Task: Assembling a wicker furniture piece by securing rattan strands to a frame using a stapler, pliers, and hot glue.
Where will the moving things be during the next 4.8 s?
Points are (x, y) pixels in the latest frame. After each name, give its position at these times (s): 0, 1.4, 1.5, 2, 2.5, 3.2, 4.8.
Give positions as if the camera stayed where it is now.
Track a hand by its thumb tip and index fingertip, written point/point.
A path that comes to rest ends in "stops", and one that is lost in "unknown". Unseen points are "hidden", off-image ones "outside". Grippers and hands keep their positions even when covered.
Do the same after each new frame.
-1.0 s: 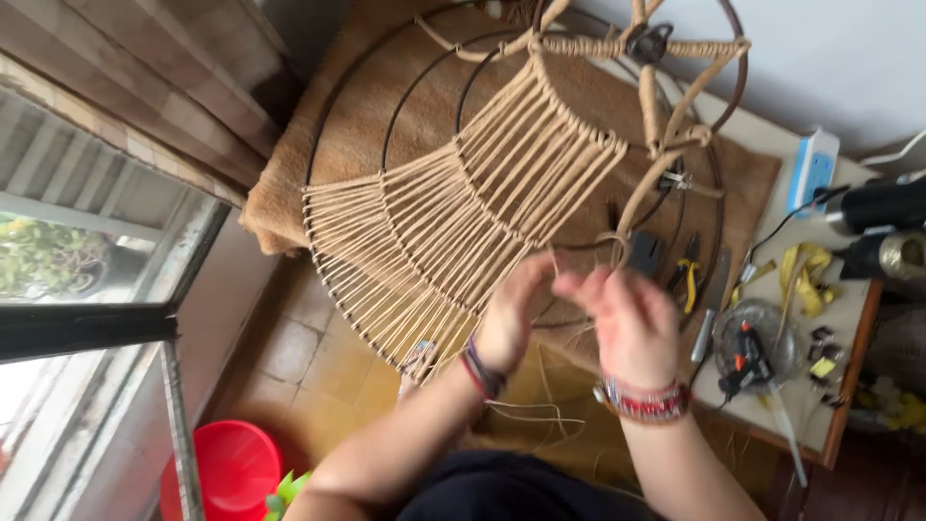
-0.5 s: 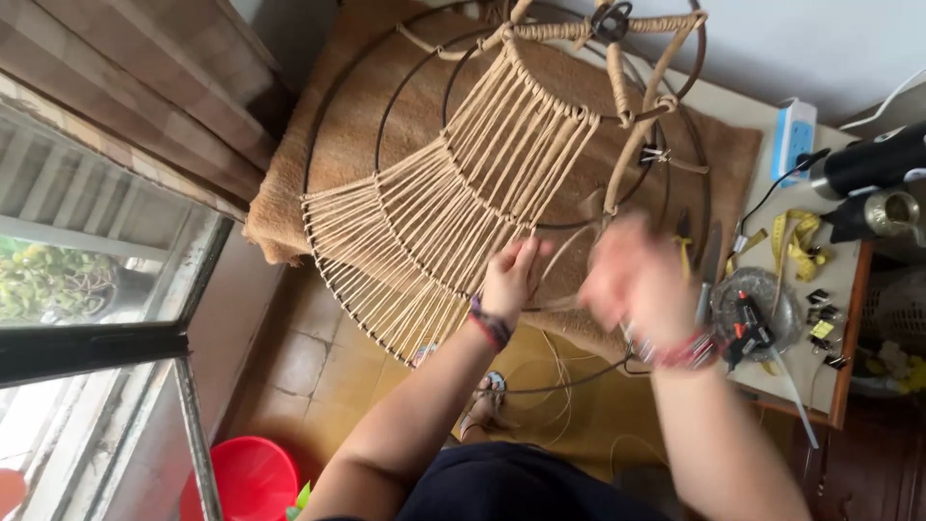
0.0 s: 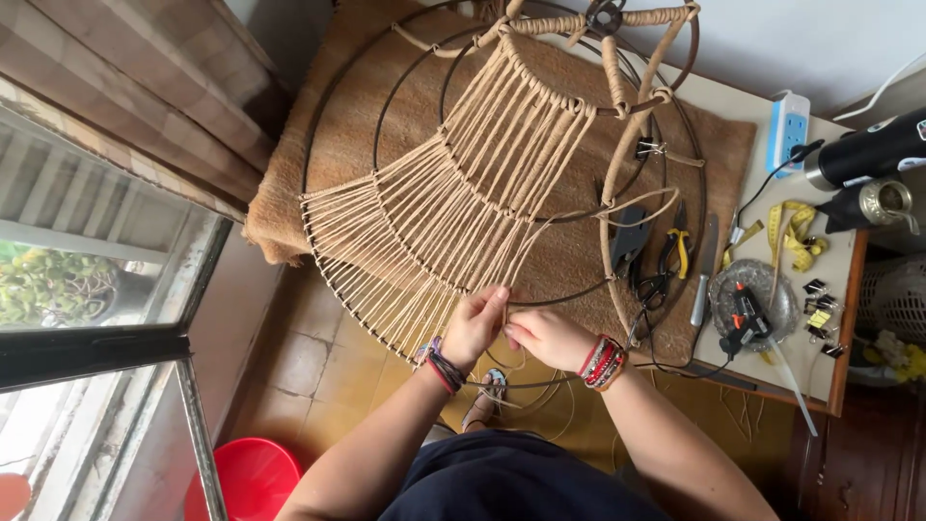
long loose tan rattan strand: (509, 305) (516, 282) (526, 288) (545, 286) (570, 322) (523, 331) (548, 353)
left hand: (505, 285)/(512, 286) (506, 288)/(492, 317) (511, 301)/(494, 323) (516, 297)/(514, 312) (519, 327)/(504, 330) (523, 324)/(511, 360) (531, 376)/(520, 386)
right hand: (508, 326)/(515, 346) (529, 245)/(522, 241) (543, 218)/(540, 208) (540, 299)/(526, 309) (612, 291)/(576, 278) (527, 378)/(535, 404) (551, 288)/(534, 285)

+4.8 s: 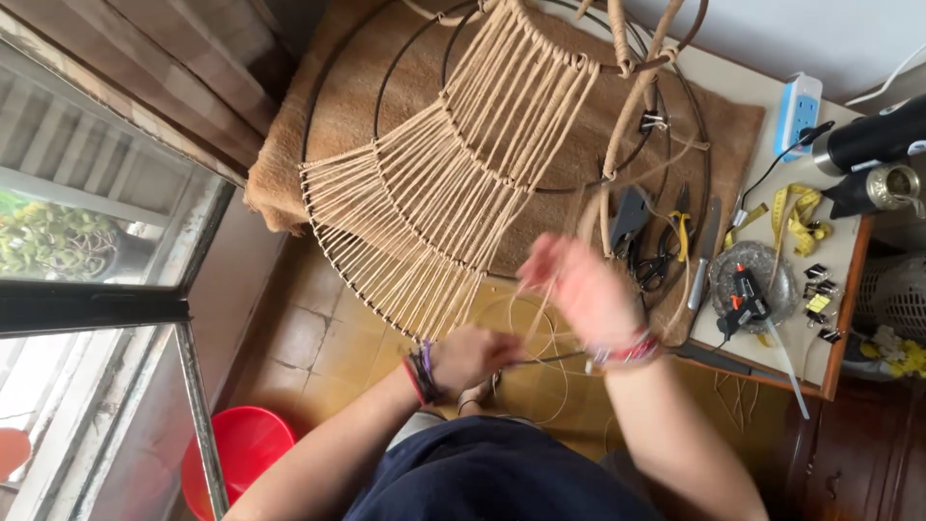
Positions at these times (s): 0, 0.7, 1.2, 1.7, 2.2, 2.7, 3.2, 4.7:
long loose tan rattan strand: (538, 316) (569, 247) (567, 245) (573, 303) (561, 329) (554, 292) (542, 334) (505, 359)
left hand: (521, 340)/(511, 350) (532, 214)/(550, 216) (552, 262)/(569, 253) (544, 281)/(562, 277) (507, 363)/(503, 363) (476, 326)/(479, 326) (403, 337)/(395, 335) (502, 315)/(526, 315)
right hand: (543, 249)/(526, 246) (629, 198)/(658, 173) (575, 271)/(569, 250) (579, 248)/(559, 254) (606, 300)/(581, 317) (592, 316)/(569, 319) (583, 282)/(554, 287) (519, 351)/(516, 363)

